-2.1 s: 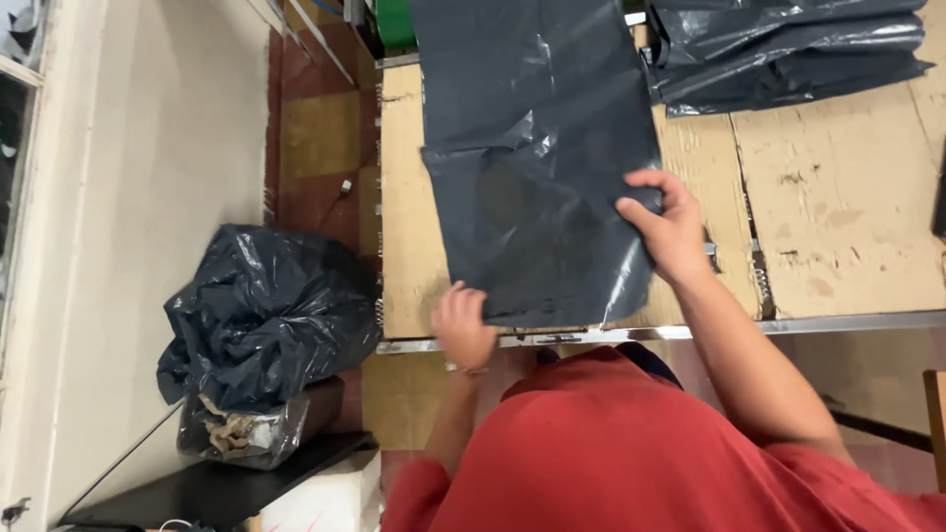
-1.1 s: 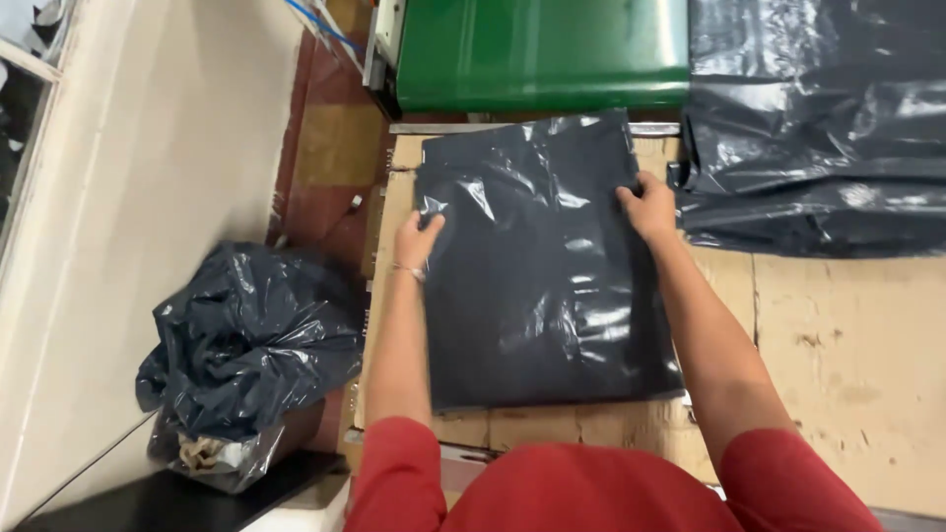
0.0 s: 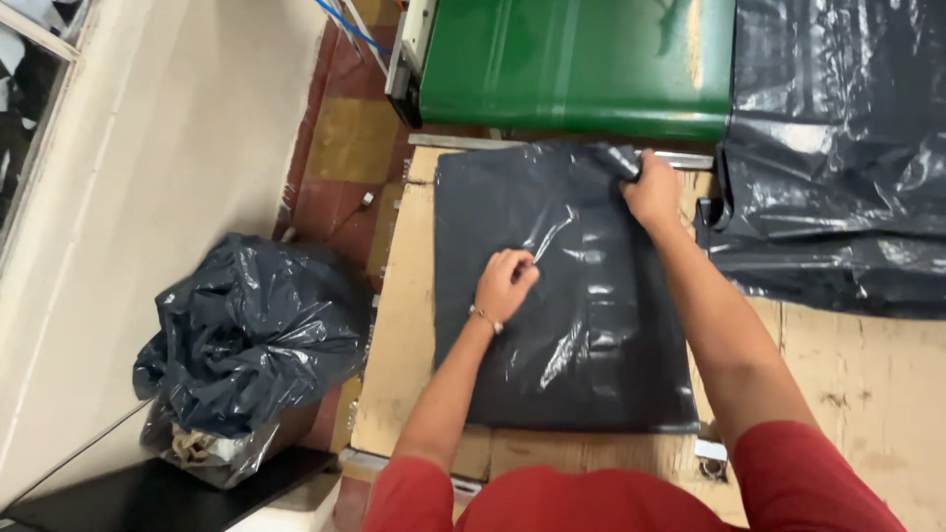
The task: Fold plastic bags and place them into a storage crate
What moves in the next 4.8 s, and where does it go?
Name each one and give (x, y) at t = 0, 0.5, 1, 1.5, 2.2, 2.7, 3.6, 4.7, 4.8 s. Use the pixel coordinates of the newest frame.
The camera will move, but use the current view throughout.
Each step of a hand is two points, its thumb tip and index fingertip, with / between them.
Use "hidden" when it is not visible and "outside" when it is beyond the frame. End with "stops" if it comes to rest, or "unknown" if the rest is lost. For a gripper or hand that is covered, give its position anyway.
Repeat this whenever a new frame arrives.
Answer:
black plastic bag: (562, 288) (560, 348) (569, 358) (556, 370) (607, 402) (521, 383) stops
black plastic bag: (840, 155) (840, 155) (840, 155) (840, 155) (840, 155) (840, 155) outside outside outside
left hand: (536, 268)/(531, 262) (461, 283)/(459, 273) (485, 322)/(461, 293) (511, 441)/(489, 379) (524, 362)/(521, 356) (568, 302)/(558, 283) (846, 410)/(829, 401) outside outside
right hand: (626, 186)/(637, 169) (652, 374)/(652, 379) (683, 390)/(656, 380) (608, 344)/(635, 306) (649, 446)/(631, 439) outside outside outside outside

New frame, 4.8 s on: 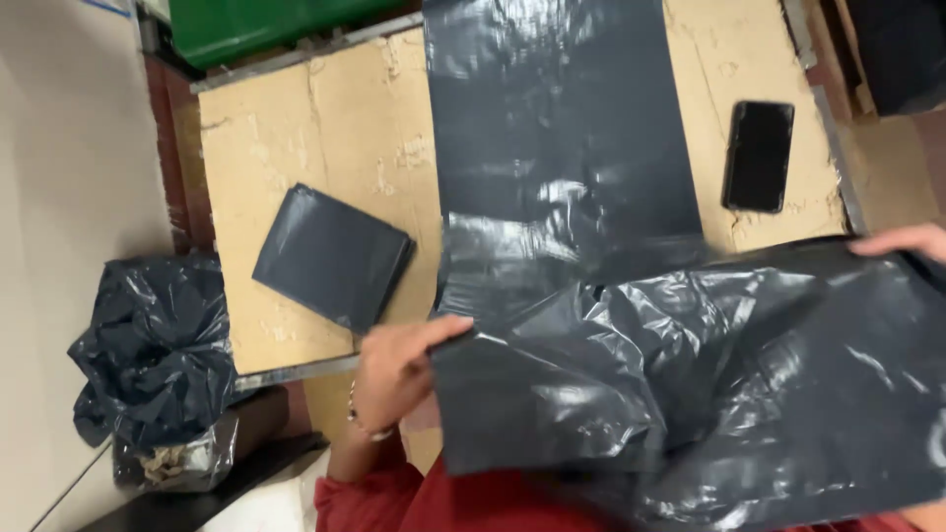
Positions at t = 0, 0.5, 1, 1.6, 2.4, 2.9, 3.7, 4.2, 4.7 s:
black plastic bag: (599, 273) (545, 132) (549, 134) (546, 152) (556, 155) (560, 142) (550, 141) (539, 139) (562, 193)
left hand: (438, 353)/(463, 326) (422, 74)/(419, 80) (435, 89)/(420, 83) (418, 225)/(430, 223) (446, 258)/(446, 249) (448, 246)/(441, 253) (461, 281)/(445, 274) (530, 191)/(510, 175) (473, 153)/(457, 151)
right hand: (885, 254)/(875, 227) (627, 39)/(643, 35) (632, 22)/outside (672, 195)/(684, 196) (683, 221)/(691, 223) (698, 224)/(707, 233) (608, 31)/(611, 20) (593, 25)/outside (676, 157)/(680, 152)

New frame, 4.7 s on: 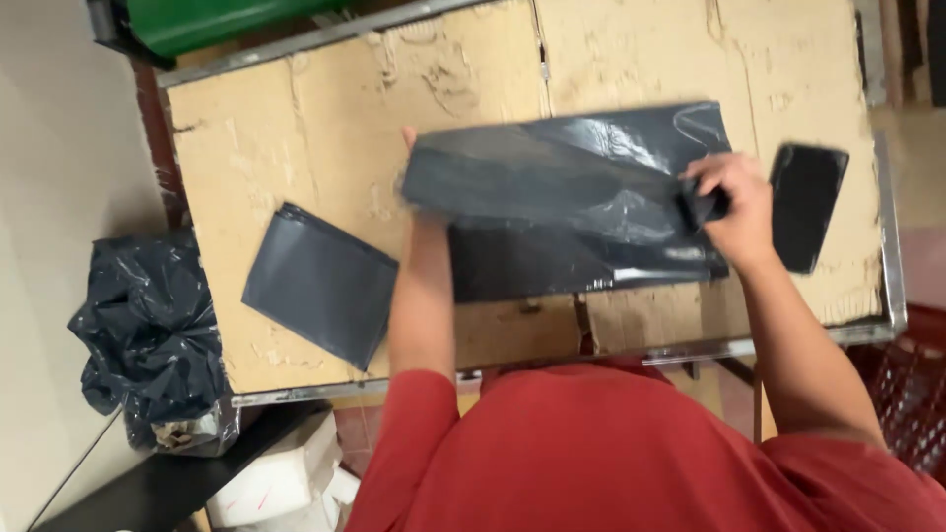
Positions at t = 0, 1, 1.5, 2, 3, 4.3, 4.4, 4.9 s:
black plastic bag: (569, 199) (597, 242) (630, 231) (562, 315) (320, 357) outside outside outside
left hand: (474, 152)/(457, 143) (584, 304)/(563, 305) (568, 211)/(542, 201) (482, 322)/(472, 301) (318, 320)/(309, 300) (931, 408)/(919, 388) (938, 420)/(928, 398) outside/(943, 386)
right hand: (700, 197)/(706, 196) (570, 334)/(563, 311) (662, 292)/(643, 285) (572, 273)/(577, 254) (371, 339)/(379, 266) outside outside outside

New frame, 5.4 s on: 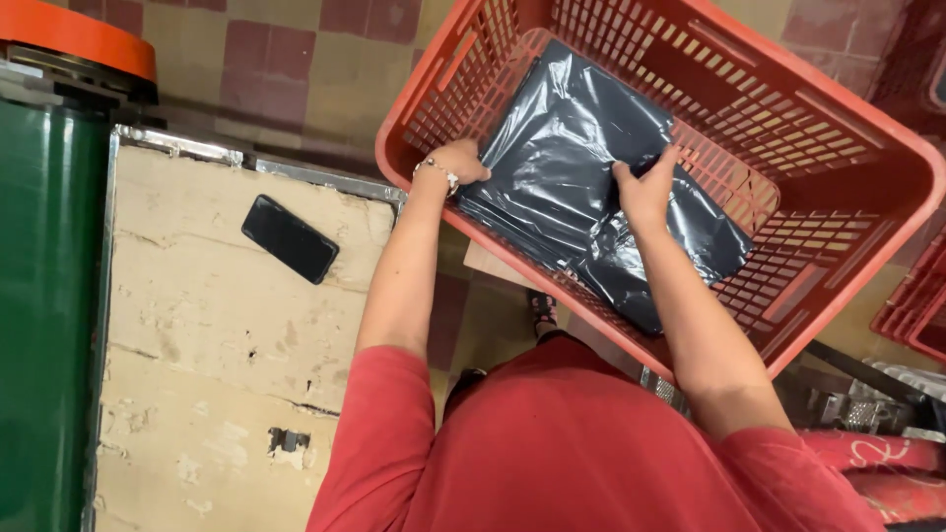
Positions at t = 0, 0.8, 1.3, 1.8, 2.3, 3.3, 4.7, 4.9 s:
black plastic bag: (569, 148) (556, 161) (538, 173) (451, 307) hidden hidden hidden hidden
black plastic bag: hidden hidden hidden hidden hidden (4, 519) outside outside
left hand: (493, 180)/(475, 166) (532, 245)/(514, 209) (547, 222)/(538, 205) (376, 447)/(382, 444) (213, 513)/(223, 506) outside/(107, 522) outside outside
right hand: (620, 164)/(660, 141) (520, 126)/(535, 75) (512, 121)/(548, 56) (296, 313)/(293, 305) (199, 407)/(198, 398) (97, 343)/(111, 340) (257, 478)/(261, 468) (257, 495)/(244, 474)

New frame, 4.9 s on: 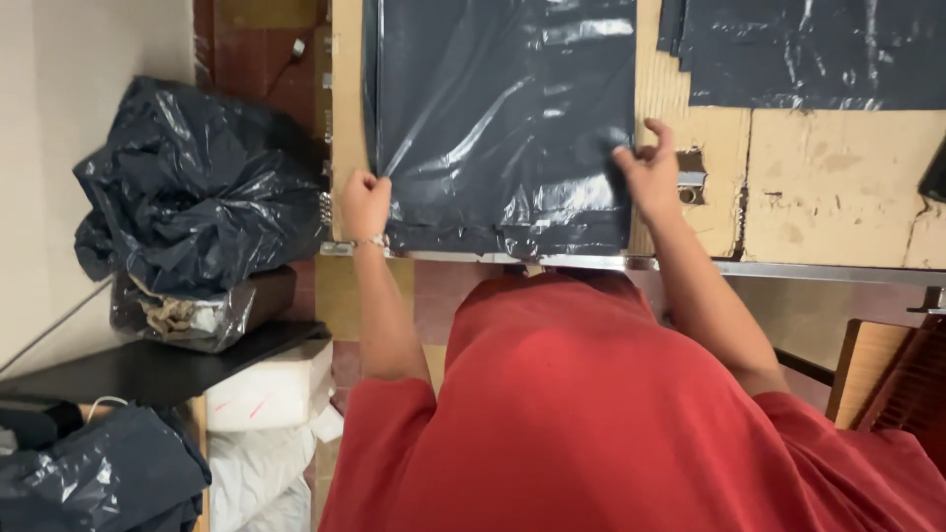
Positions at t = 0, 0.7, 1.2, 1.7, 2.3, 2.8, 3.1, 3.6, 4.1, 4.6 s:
black plastic bag: (506, 121) (537, 136) (516, 54) (521, 18) outside (536, 91) (546, 101) (539, 84) (546, 173) (562, 148)
left hand: (383, 184)/(378, 187) (373, 341)/(394, 302) outside (388, 1)/outside (519, 18)/(520, 5) (397, 78)/(412, 80) (415, 107)/(380, 84) (492, 180)/(456, 126) (516, 171)/(519, 192) (483, 139)/(463, 129)
right hand: (620, 150)/(645, 126) (761, 240)/(713, 218) outside outside outside (642, 99)/(656, 100) (685, 95)/(667, 101) (610, 62)/(635, 12) (548, 251)/(539, 251) (635, 164)/(645, 153)

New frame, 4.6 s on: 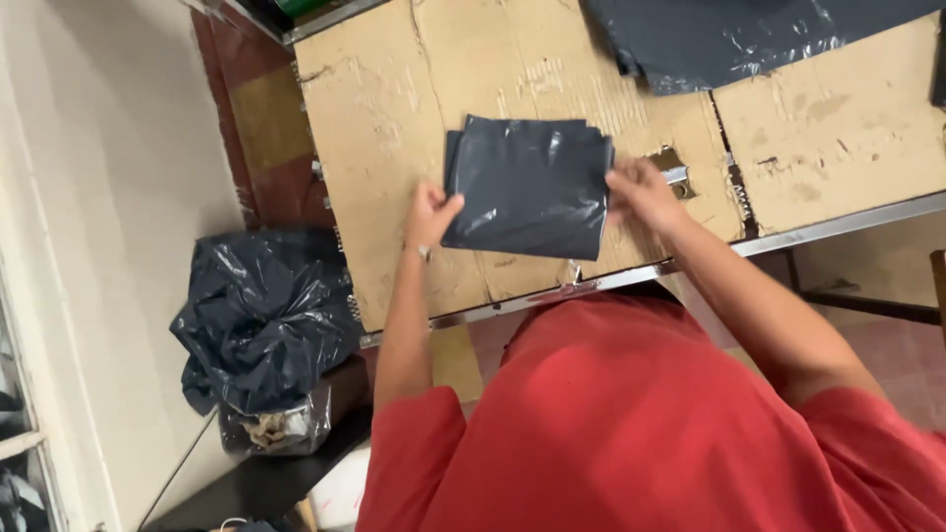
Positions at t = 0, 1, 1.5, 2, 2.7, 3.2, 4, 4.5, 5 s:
black plastic bag: (528, 188) (471, 165) stops
black plastic bag: (739, 33) outside outside outside outside (791, 165) (660, 33) (680, 5) (697, 91)
left hand: (463, 198)/(444, 195) (477, 82)/(467, 61) (666, 22)/(665, 31) (657, 64)/(656, 46) (624, 123)/(678, 102) (728, 221)/(709, 229) (551, 18)/outside outside (535, 90)/(551, 106)
right hand: (602, 179)/(610, 164) outside outside outside outside outside outside outside (869, 49)/(872, 33)

